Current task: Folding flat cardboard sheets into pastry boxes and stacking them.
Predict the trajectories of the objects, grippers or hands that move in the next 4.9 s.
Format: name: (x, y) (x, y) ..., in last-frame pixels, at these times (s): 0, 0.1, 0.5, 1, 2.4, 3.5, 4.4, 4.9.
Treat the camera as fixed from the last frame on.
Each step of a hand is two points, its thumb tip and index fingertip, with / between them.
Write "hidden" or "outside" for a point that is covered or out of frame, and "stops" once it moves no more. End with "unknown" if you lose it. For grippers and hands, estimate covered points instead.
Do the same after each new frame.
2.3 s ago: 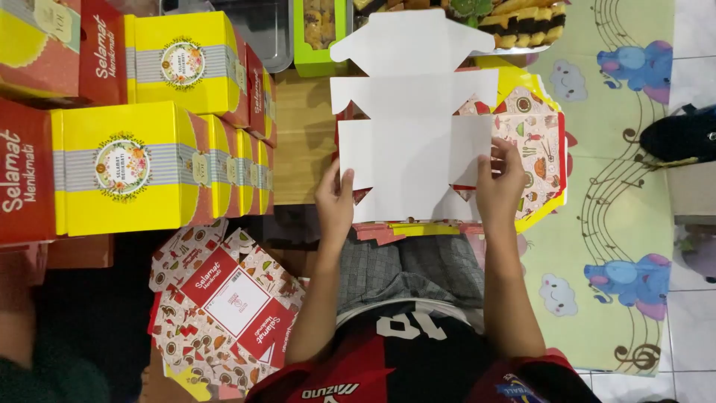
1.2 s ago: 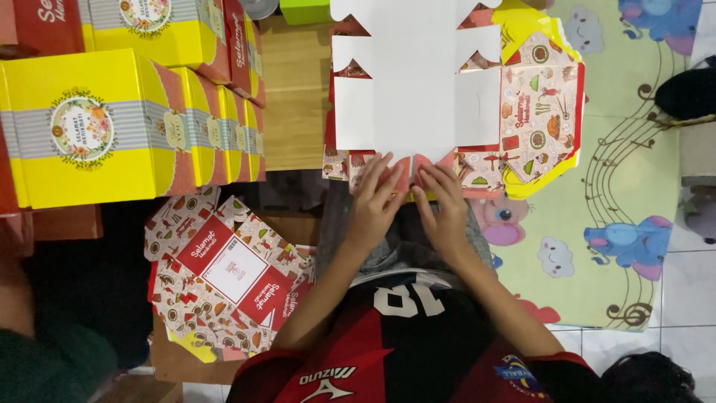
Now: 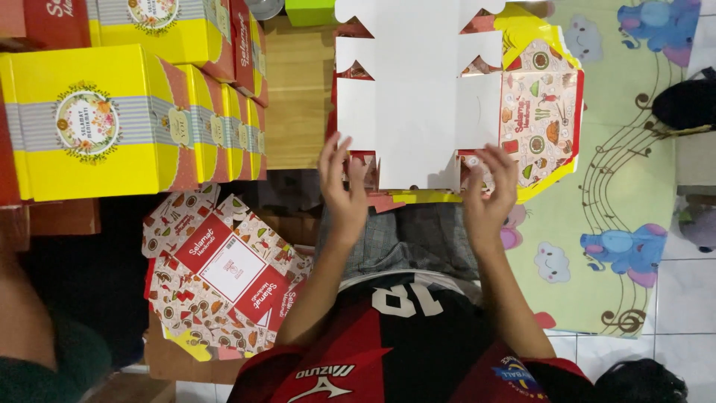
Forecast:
left hand: (358, 160)/(353, 138) (334, 141)/(324, 119) (359, 111)/(363, 99) (401, 121)/(401, 89) (405, 129)/(407, 95) (406, 66)/(402, 44) (405, 86)/(405, 60) (403, 85)/(406, 60)
right hand: (479, 167)/(476, 149) (494, 148)/(512, 124) (484, 120)/(470, 103) (412, 125)/(415, 95) (419, 133)/(413, 96) (472, 60)/(466, 34) (410, 98)/(407, 69) (410, 97)/(406, 68)

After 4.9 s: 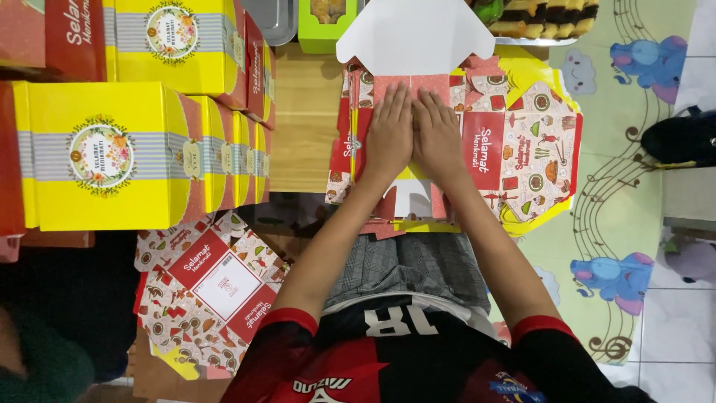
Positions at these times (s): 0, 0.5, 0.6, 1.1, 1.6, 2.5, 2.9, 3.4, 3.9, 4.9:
white and yellow cardboard pastry box sheet: (412, 109) (411, 110) (411, 107) (421, 98) (420, 108) (429, 135) (429, 139) (426, 140) (420, 132) (422, 127)
left hand: (407, 115)/(411, 91) (405, 116)/(410, 92) (404, 114)/(410, 91) (350, 70)/(341, 49) (388, 57)/(378, 34) (415, 82)/(398, 78) (413, 83)/(400, 83) (410, 86)/(398, 82) (391, 72)/(378, 45) (385, 69)/(370, 53)
right hand: (414, 128)/(412, 100) (412, 126)/(411, 101) (411, 126)/(411, 99) (479, 67)/(490, 45) (483, 56)/(469, 31) (447, 74)/(456, 71) (447, 75)/(457, 78) (447, 77)/(458, 81) (441, 82)/(472, 38) (475, 71)/(493, 55)

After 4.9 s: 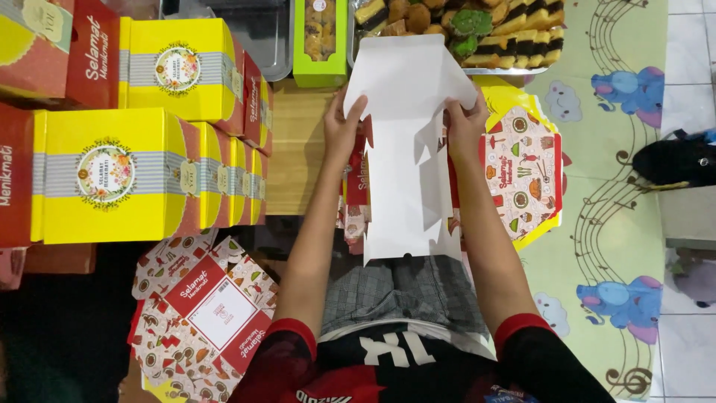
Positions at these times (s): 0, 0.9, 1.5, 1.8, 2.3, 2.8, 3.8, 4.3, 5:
white and yellow cardboard pastry box sheet: (406, 150) (403, 161) (397, 164) (405, 157) (403, 160) (407, 170) (410, 174) (406, 189) (401, 197)
left hand: (366, 99)/(353, 85) (376, 138)/(362, 116) (366, 132)/(351, 113) (363, 129)/(365, 111) (374, 122)/(363, 112) (378, 128)/(373, 126) (379, 136)/(366, 135) (367, 143)/(387, 136) (375, 157)/(386, 142)
right hand: (451, 98)/(466, 83) (427, 137)/(450, 94) (425, 127)/(431, 122) (437, 122)/(439, 109) (433, 130)/(421, 111) (432, 129)/(446, 121) (433, 122)/(441, 118) (433, 148)/(439, 139) (429, 154)/(412, 147)

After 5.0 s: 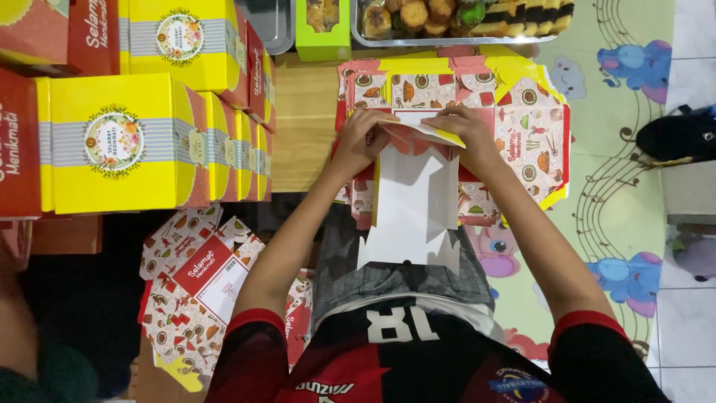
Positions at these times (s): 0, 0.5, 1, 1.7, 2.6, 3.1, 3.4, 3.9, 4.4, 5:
white and yellow cardboard pastry box sheet: (414, 176) (419, 176) (424, 178) (419, 174) (417, 178) (418, 175) (410, 155) (413, 147) (419, 135) (417, 113)
left hand: (387, 135)/(399, 119) (393, 138)/(398, 119) (392, 148)/(402, 125) (379, 142)/(388, 124) (390, 141)/(391, 131) (390, 143)/(397, 127) (385, 113)/(368, 114) (381, 96)/(379, 98) (382, 99)/(382, 108) (371, 100)/(368, 73)
right hand: (442, 131)/(426, 124) (441, 128)/(429, 122) (439, 137)/(427, 124) (436, 140)/(436, 122) (442, 144)/(443, 127) (441, 134)/(438, 120) (445, 119)/(455, 113) (441, 134)/(441, 124) (444, 125)/(448, 106) (456, 86)/(466, 60)

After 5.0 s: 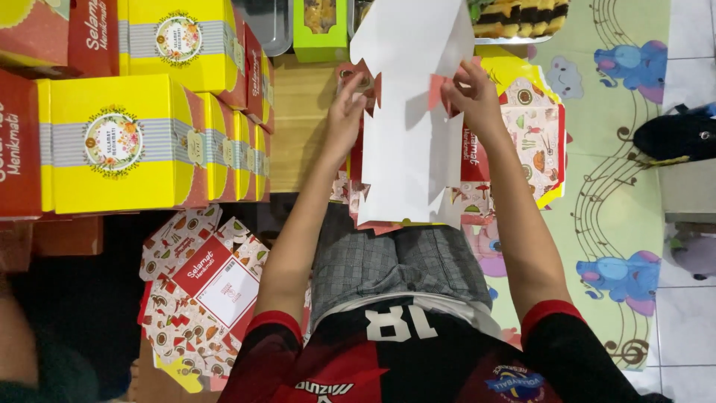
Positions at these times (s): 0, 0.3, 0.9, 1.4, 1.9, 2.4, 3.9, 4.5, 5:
white and yellow cardboard pastry box sheet: (409, 114) (410, 115) (406, 125) (407, 131) (406, 132) (407, 92) (405, 90) (406, 88) (408, 85)
left hand: (363, 102)/(359, 75) (339, 155)/(348, 130) (362, 173)/(394, 151) (359, 198)/(390, 166) (372, 184)/(391, 164) (378, 134)/(371, 141) (372, 125)/(374, 127) (373, 126)/(372, 124) (384, 126)/(375, 126)
right hand: (448, 87)/(458, 61) (477, 143)/(475, 118) (450, 170)/(425, 147) (458, 194)/(427, 166) (472, 190)/(429, 168) (441, 123)/(439, 127) (430, 119)/(434, 129) stops

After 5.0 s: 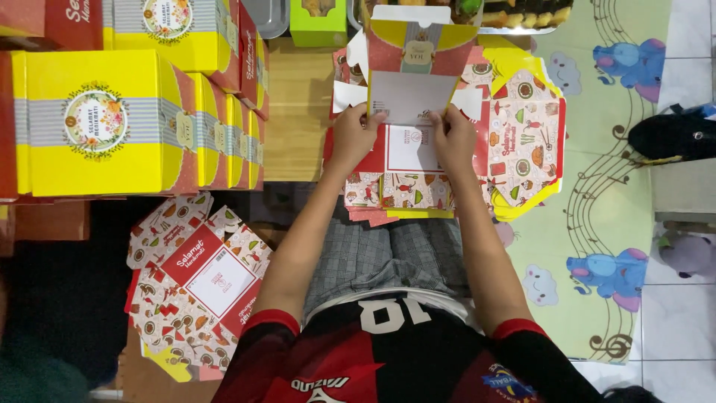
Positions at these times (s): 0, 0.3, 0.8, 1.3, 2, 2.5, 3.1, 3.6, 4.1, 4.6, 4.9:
white and yellow cardboard pastry box sheet: (413, 73) (413, 74) (414, 99) (405, 115) (404, 112) (402, 106) (401, 101) (409, 97) stops
left hand: (386, 115)/(377, 115) (385, 120)/(382, 118) (364, 117)/(389, 102) (367, 203)/(355, 165) (387, 229)/(374, 200) (386, 214)/(391, 200) (377, 189)/(379, 178) (374, 178)/(375, 170) (375, 177)/(378, 163) (379, 153)/(372, 157) (384, 151)/(368, 162)
right hand: (431, 112)/(437, 124) (435, 114)/(439, 122) (435, 146)/(449, 91) (448, 215)/(442, 174) (423, 225)/(445, 200) (427, 210)/(413, 195) (434, 188)/(423, 177) (429, 184)/(419, 180) (431, 175)/(423, 162) (422, 161)/(427, 155) (421, 157)/(433, 160)

